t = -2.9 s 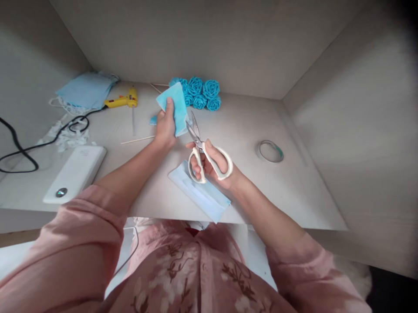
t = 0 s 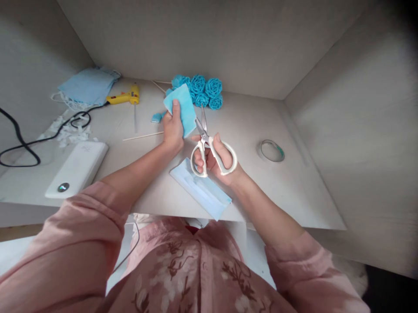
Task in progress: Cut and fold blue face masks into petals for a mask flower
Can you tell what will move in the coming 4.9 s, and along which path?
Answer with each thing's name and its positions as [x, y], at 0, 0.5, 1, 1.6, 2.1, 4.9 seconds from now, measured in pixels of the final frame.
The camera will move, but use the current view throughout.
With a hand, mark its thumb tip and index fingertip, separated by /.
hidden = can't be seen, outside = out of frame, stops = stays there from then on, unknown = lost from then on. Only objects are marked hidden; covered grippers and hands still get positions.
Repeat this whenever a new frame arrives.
white-handled scissors: [207, 143] [207, 141] [207, 142] [208, 142] [209, 143] [224, 132]
left hand: [174, 98]/[183, 113] [177, 95]/[184, 113] [181, 97]/[189, 112] stops
right hand: [214, 131]/[192, 141] [216, 130]/[192, 140] [215, 130]/[192, 141] [218, 127]/[193, 139] [215, 128]/[197, 141] [233, 120]/[209, 124]

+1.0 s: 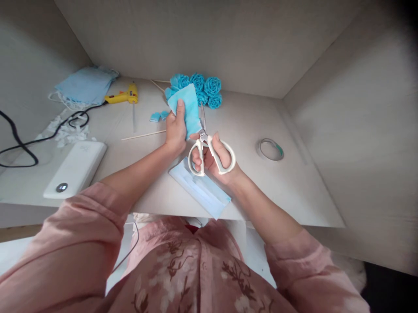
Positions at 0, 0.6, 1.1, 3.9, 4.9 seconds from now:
white-handled scissors: [206, 141] [207, 141] [208, 142] [223, 130] [225, 128]
right hand: [214, 129]/[191, 140] [217, 126]/[192, 138] [214, 127]/[196, 140] [232, 118]/[208, 123] [213, 136]/[212, 125]

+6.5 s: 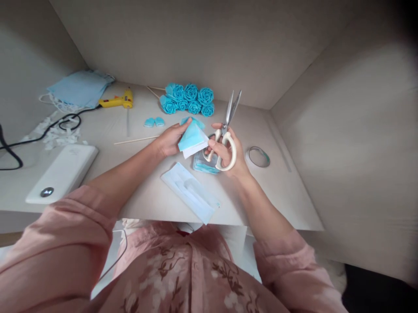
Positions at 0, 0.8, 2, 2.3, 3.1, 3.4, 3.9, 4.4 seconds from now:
white-handled scissors: [224, 135] [228, 131] [229, 133] [237, 128] [223, 132] [228, 128] [235, 127] [236, 126]
folded blue mask piece: [193, 137] [191, 124] [206, 133] [210, 134] [199, 134] [202, 137] [211, 141] [195, 122]
left hand: [194, 117]/[195, 128] [189, 117]/[198, 118] [206, 134]/[214, 124] [196, 117]/[203, 139] [200, 124]/[186, 103] [207, 125]/[196, 99] [213, 133]/[210, 137] [193, 111]/[194, 116]
right hand: [209, 140]/[212, 127] [213, 136]/[219, 125] [221, 131]/[220, 126] [222, 133]/[227, 121] [208, 141]/[213, 122] [217, 133]/[217, 120] [217, 134]/[224, 121] [231, 124]/[227, 119]

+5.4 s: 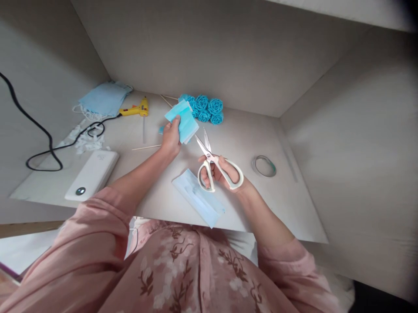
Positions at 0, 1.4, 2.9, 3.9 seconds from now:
folded blue mask piece: [183, 121] [191, 125] [189, 124] [187, 122]
left hand: [178, 112]/[180, 120] [186, 115]/[188, 121] [189, 115]/[190, 118] [185, 115]/[187, 115]
right hand: [219, 155]/[199, 162] [220, 153]/[201, 158] [209, 154]/[199, 155] [217, 152]/[196, 161]

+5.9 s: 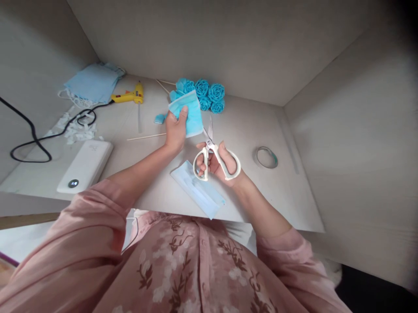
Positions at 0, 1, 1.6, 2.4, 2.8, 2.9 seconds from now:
left hand: [187, 103]/[187, 106] [191, 105]/[191, 108] [192, 106]/[192, 108] [191, 108]/[190, 108] [189, 102]/[193, 108] [187, 99]/[198, 108]

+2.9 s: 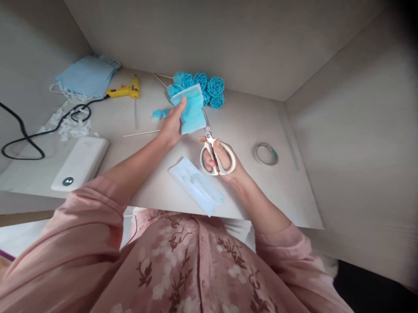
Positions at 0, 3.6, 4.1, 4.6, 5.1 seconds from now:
right hand: [216, 137]/[197, 141] [212, 132]/[191, 146] [215, 130]/[189, 144] [219, 128]/[192, 143] [219, 129]/[197, 140]

